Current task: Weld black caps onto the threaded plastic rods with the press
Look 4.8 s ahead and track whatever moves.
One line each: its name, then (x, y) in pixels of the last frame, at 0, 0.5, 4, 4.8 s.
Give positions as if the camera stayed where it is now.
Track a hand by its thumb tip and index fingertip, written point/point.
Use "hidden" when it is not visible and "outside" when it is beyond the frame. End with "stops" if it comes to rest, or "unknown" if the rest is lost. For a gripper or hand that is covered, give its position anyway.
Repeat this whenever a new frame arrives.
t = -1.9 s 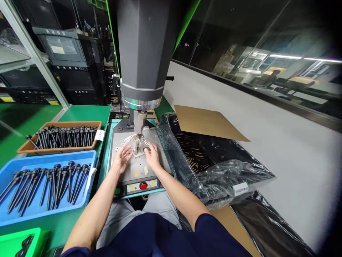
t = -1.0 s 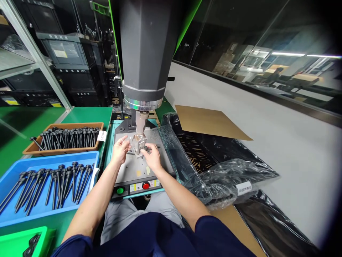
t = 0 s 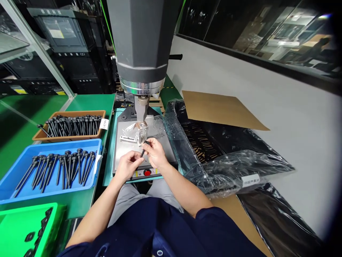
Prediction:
black threaded plastic rod: (144, 148) (102, 156) hidden hidden
black threaded plastic rod: hidden hidden (271, 219) (146, 179)
small black cap: hidden hidden (136, 162) (128, 167)
left hand: (143, 159)/(141, 159) (105, 165)/(104, 163) (135, 162)/(135, 160) (126, 170)/(125, 166)
right hand: (142, 146)/(146, 143) (128, 159)/(130, 148) (270, 219)/(271, 215) (155, 187)/(151, 179)

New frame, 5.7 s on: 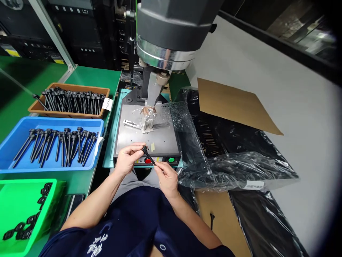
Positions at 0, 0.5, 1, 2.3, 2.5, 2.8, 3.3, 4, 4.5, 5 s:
black threaded plastic rod: (151, 159) (154, 160) (152, 139) (147, 118) stops
small black cap: (144, 148) (150, 148) (151, 126) hidden hidden hidden hidden hidden hidden hidden
left hand: (143, 153)/(142, 149) (150, 152)/(150, 147) (133, 117)/(135, 117) (139, 106)/(137, 105) (140, 108)/(138, 106) (140, 110)/(137, 108) (138, 116)/(136, 109) (135, 117)/(123, 102) (124, 154)/(114, 142) (121, 159)/(116, 147)
right hand: (156, 167)/(153, 164) (152, 148)/(148, 144) (148, 127)/(150, 123) (149, 107)/(148, 104) (148, 108)/(149, 106) (149, 112)/(152, 106) (165, 118)/(162, 119) (168, 119)/(161, 123) (175, 159)/(182, 151) (172, 159)/(181, 153)

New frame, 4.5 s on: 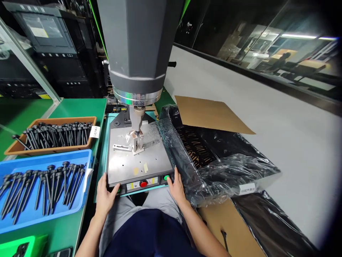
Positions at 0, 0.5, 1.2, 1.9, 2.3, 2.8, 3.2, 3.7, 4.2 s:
black threaded plastic rod: (136, 143) (136, 143) (136, 143) (136, 143) (135, 142) (143, 141) (144, 160) (138, 167) (120, 173)
small black cap: hidden hidden hidden hidden hidden (144, 139) (143, 159) (141, 162) (120, 166)
left hand: (117, 183)/(105, 171) (115, 189)/(108, 176) (117, 163)/(116, 159) (124, 139)/(124, 135) (128, 139)/(126, 132) (126, 142)/(126, 133) (120, 149)/(109, 139) (139, 175)/(138, 176) (125, 184)/(123, 185)
right hand: (170, 176)/(176, 167) (168, 178)/(176, 168) (169, 176)/(175, 168) (142, 151)/(142, 144) (137, 137)/(138, 130) (138, 140)/(141, 135) (138, 163)/(143, 157) (136, 168)/(141, 160) (119, 176)/(123, 161)

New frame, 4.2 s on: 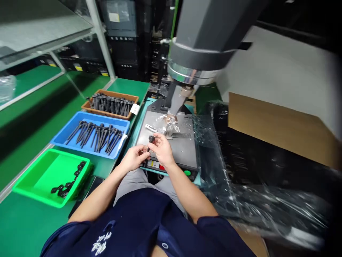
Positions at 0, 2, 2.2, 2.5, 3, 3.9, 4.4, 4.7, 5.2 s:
black threaded plastic rod: hidden hidden outside (184, 178) (173, 159) (190, 160) (207, 137) (215, 123) (205, 108)
small black cap: hidden (118, 149) (144, 146) (161, 150) (163, 157) (170, 153) (176, 134) (180, 129) (177, 119)
left hand: (151, 154)/(149, 155) (118, 151)/(116, 147) (143, 146)/(143, 144) (159, 151)/(158, 148) (162, 157)/(160, 154) (168, 158)/(169, 152) (158, 121)/(156, 124) (164, 121)/(160, 119) (168, 116)/(164, 112)

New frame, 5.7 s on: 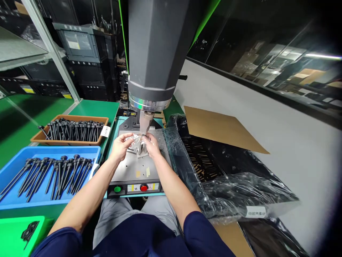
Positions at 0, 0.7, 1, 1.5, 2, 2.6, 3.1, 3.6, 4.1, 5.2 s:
black threaded plastic rod: (142, 144) (151, 149) stops
left hand: (135, 138)/(132, 134) (140, 141)/(136, 134) (140, 140)/(137, 133) (138, 141)/(136, 135) (136, 142)/(131, 133) (130, 141)/(128, 136) (151, 148)/(149, 135) (148, 149)/(147, 136) (146, 148)/(149, 137) (117, 187)/(111, 173)
right hand: (143, 136)/(143, 133) (159, 137)/(161, 131) (159, 138)/(161, 133) (153, 144)/(153, 139) (148, 152)/(149, 146) (158, 143)/(156, 143) (158, 143)/(156, 143) (156, 144)/(155, 145) (158, 151)/(156, 152) (168, 185)/(176, 174)

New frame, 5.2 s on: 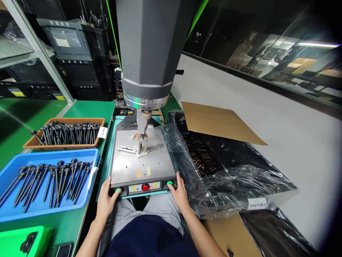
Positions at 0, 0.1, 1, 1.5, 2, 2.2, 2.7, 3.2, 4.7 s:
black threaded plastic rod: (142, 145) (142, 145) (142, 145) (142, 145) (135, 149) (136, 146) (135, 187) (138, 179) hidden
small black cap: hidden hidden hidden hidden (143, 136) (143, 136) (143, 163) (143, 165) hidden
left hand: (118, 189)/(110, 176) (117, 190)/(111, 176) (127, 159)/(126, 156) (134, 141)/(132, 140) (135, 139)/(131, 135) (135, 139)/(131, 133) (135, 151)/(130, 141) (141, 174)/(139, 164) (11, 225)/(3, 231)
right hand: (170, 184)/(176, 172) (170, 184)/(176, 172) (171, 176)/(175, 170) (145, 156)/(145, 149) (142, 139)/(143, 132) (141, 136)/(140, 133) (142, 166)/(142, 161) (138, 172)/(140, 163) unknown

